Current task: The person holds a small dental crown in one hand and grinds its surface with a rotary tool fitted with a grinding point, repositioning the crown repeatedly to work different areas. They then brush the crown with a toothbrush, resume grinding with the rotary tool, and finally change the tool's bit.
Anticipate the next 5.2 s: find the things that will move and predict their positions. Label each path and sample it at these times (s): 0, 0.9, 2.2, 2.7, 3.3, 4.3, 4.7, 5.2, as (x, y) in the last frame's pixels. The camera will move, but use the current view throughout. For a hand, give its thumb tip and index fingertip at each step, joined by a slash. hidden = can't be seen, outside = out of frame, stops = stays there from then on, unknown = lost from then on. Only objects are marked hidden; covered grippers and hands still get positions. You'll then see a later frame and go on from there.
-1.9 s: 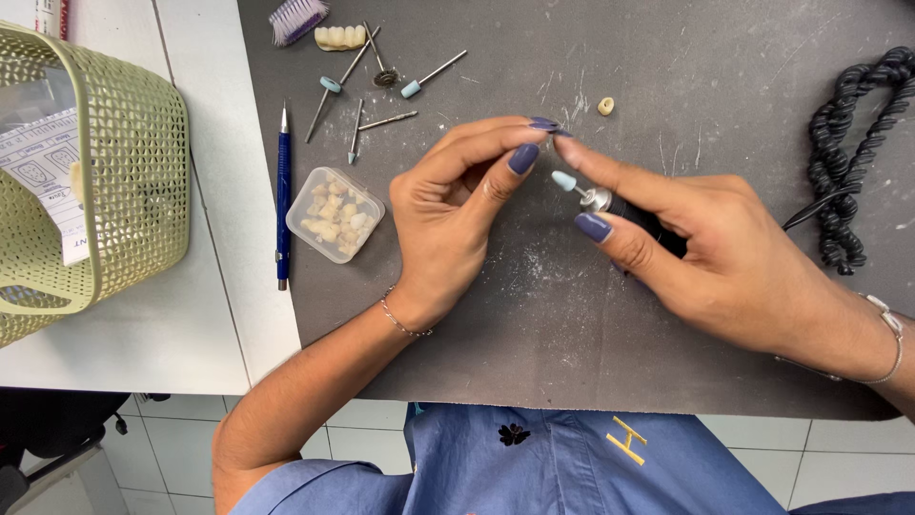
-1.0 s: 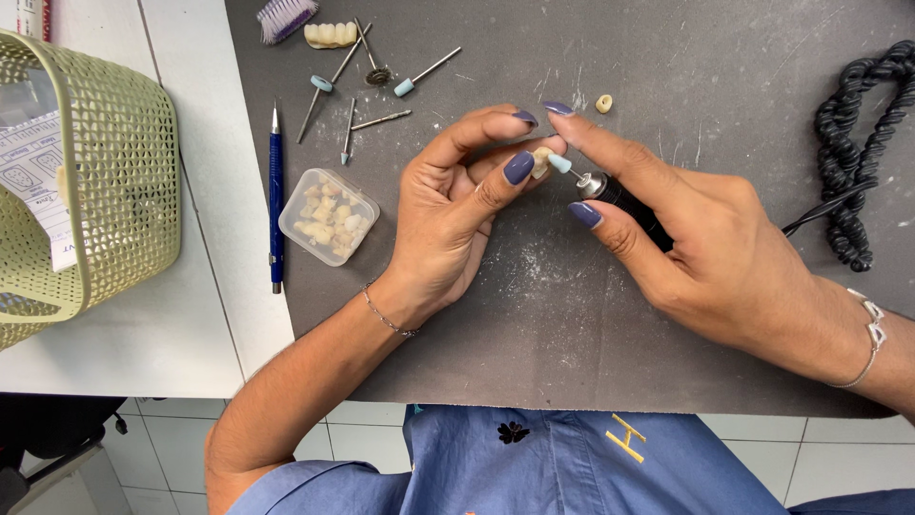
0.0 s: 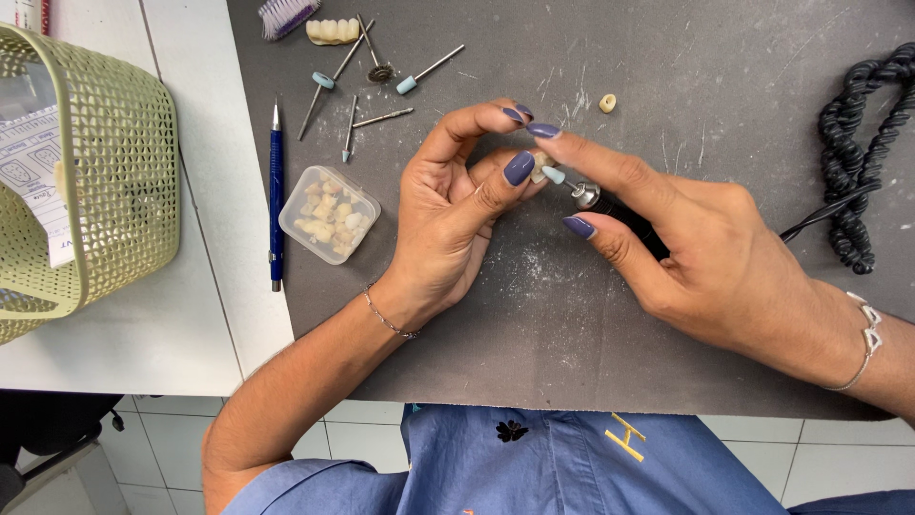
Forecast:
small ivory dental crown piece: (539, 164) (539, 183) (552, 176) (552, 175) stops
black rotary tool with blue grinding point: (628, 219) (631, 221) (643, 207) (642, 205) (634, 215) stops
right hand: (585, 230)/(558, 141) (589, 238)/(548, 150) (600, 224)/(570, 126) (598, 223)/(570, 141) (589, 229)/(564, 133) (599, 222)/(578, 128) stops

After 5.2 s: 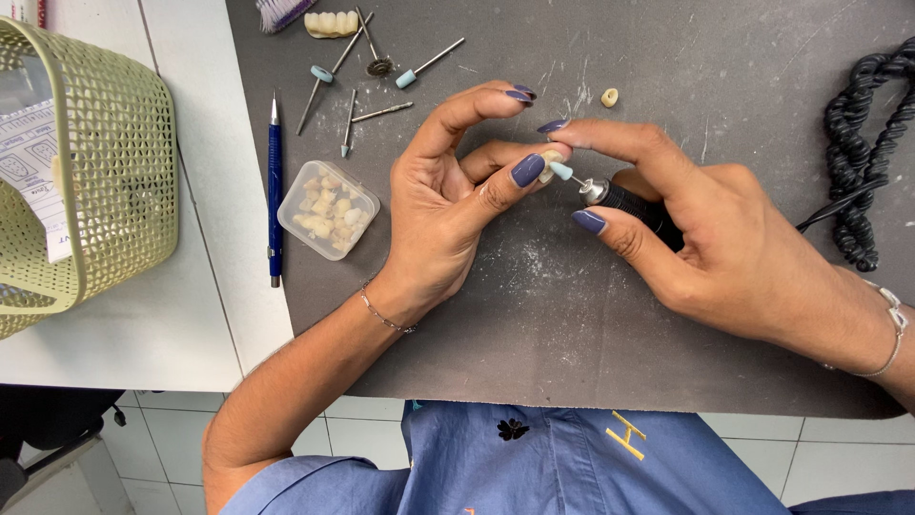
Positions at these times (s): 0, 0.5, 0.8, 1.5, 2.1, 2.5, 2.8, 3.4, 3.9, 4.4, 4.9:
right hand: (597, 224)/(577, 123) (599, 222)/(580, 130) (599, 218)/(579, 129) (594, 222)/(573, 122) (606, 223)/(588, 142) (602, 220)/(580, 140) stops

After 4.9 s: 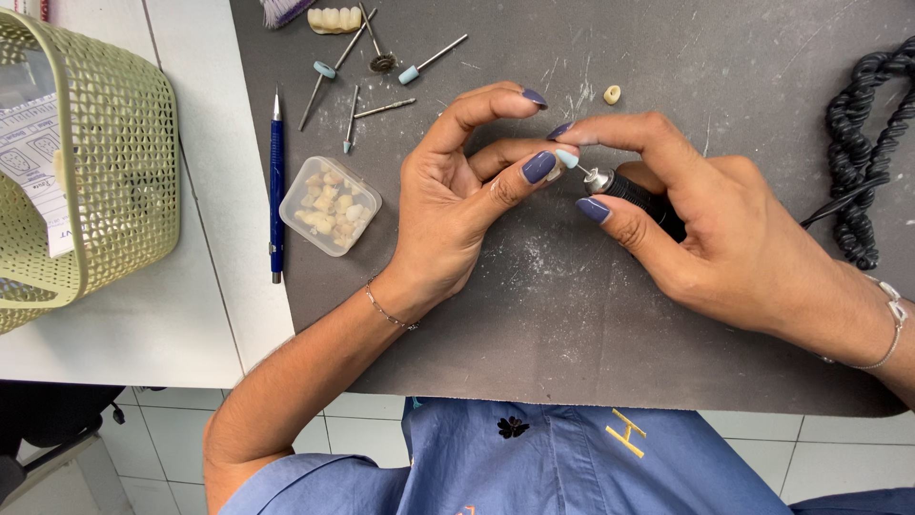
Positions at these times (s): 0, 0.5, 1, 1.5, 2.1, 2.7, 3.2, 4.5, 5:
small ivory dental crown piece: (556, 164) (543, 156) (537, 157) (543, 142) (549, 152) (556, 162) (554, 157) (554, 170) (554, 167)
black rotary tool with blue grinding point: (643, 200) (662, 170) (653, 181) (657, 184) (656, 190) (651, 202) (651, 201) (643, 214) (641, 207)
left hand: (538, 173)/(526, 120) (518, 159)/(524, 117) (512, 151)/(519, 128) (528, 164)/(543, 131) (532, 167)/(540, 147) (531, 165)/(534, 128) (527, 166)/(529, 142) (533, 179)/(514, 127) (531, 177)/(510, 128)
right hand: (600, 216)/(581, 130) (623, 174)/(624, 80) (618, 192)/(617, 100) (619, 195)/(611, 103) (616, 202)/(607, 114) (611, 216)/(585, 121) (611, 216)/(584, 120) (599, 229)/(564, 147) (598, 222)/(561, 146)

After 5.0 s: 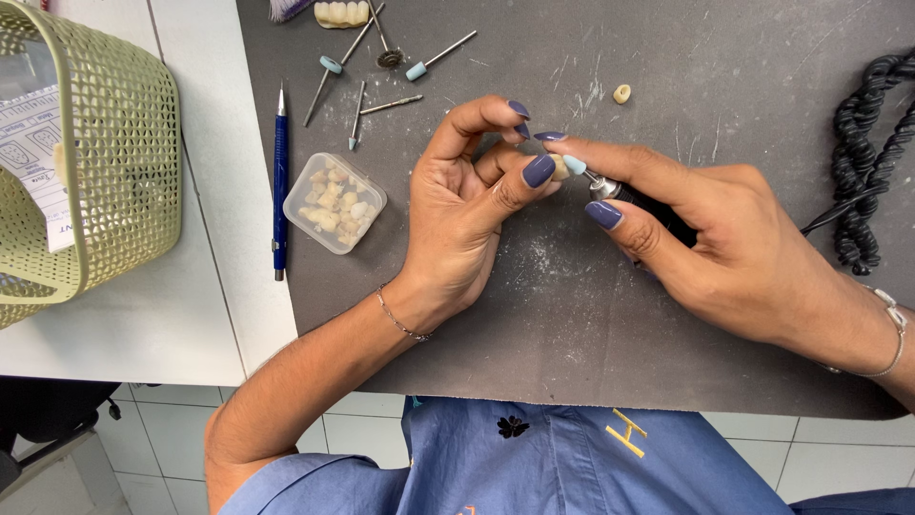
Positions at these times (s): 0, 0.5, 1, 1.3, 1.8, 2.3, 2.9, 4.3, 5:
small ivory dental crown piece: (559, 167) (559, 167) (557, 164) (557, 163) (554, 161) (557, 160) (536, 161) (550, 134) (547, 153)
black rotary tool with blue grinding point: (646, 209) (646, 211) (646, 211) (642, 218) (641, 217) (642, 216) (656, 187) (650, 191) (651, 203)
left hand: (535, 177)/(515, 127) (535, 173)/(516, 131) (534, 169)/(515, 133) (532, 168)/(516, 134) (532, 166)/(513, 129) (533, 169)/(513, 135) (516, 153)/(528, 125) (520, 153)/(542, 117) (521, 160)/(522, 138)
right hand: (602, 223)/(566, 146) (601, 226)/(564, 146) (601, 224)/(561, 148) (599, 228)/(560, 142) (601, 228)/(562, 143) (600, 227)/(562, 143) (617, 196)/(592, 107) (621, 195)/(601, 109) (621, 211)/(597, 120)

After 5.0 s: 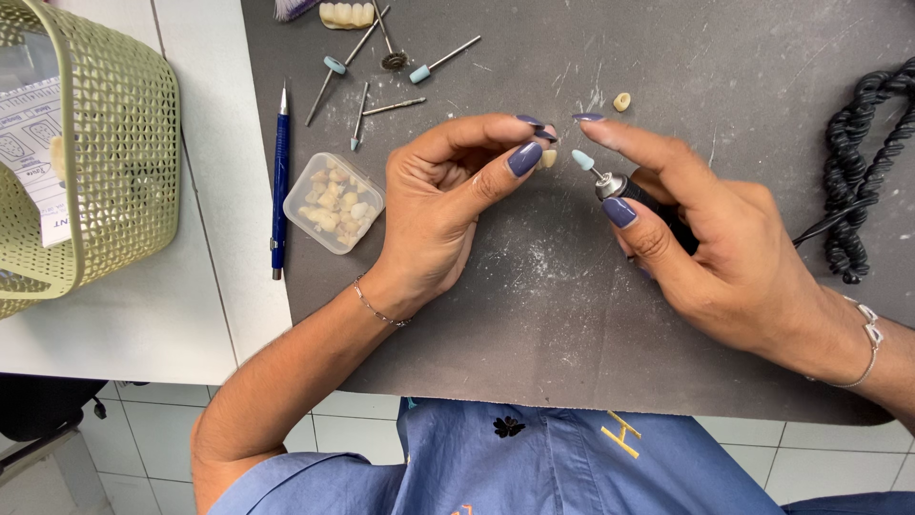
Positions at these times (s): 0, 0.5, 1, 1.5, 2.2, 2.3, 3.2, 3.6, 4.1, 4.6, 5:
small ivory dental crown piece: (548, 157) (552, 163) (551, 159) (563, 170) (570, 175) stops
left hand: (522, 163)/(523, 142) (531, 180)/(521, 131) (533, 179)/(520, 129) (546, 190)/(520, 121) (554, 193)/(523, 107) (555, 191)/(522, 108) (554, 194)/(521, 110) (554, 195)/(524, 114) (553, 196)/(518, 110) stops
right hand: (620, 216)/(597, 126) (614, 225)/(594, 130) (608, 223)/(566, 146) (619, 214)/(579, 140) (618, 211)/(567, 158) stops

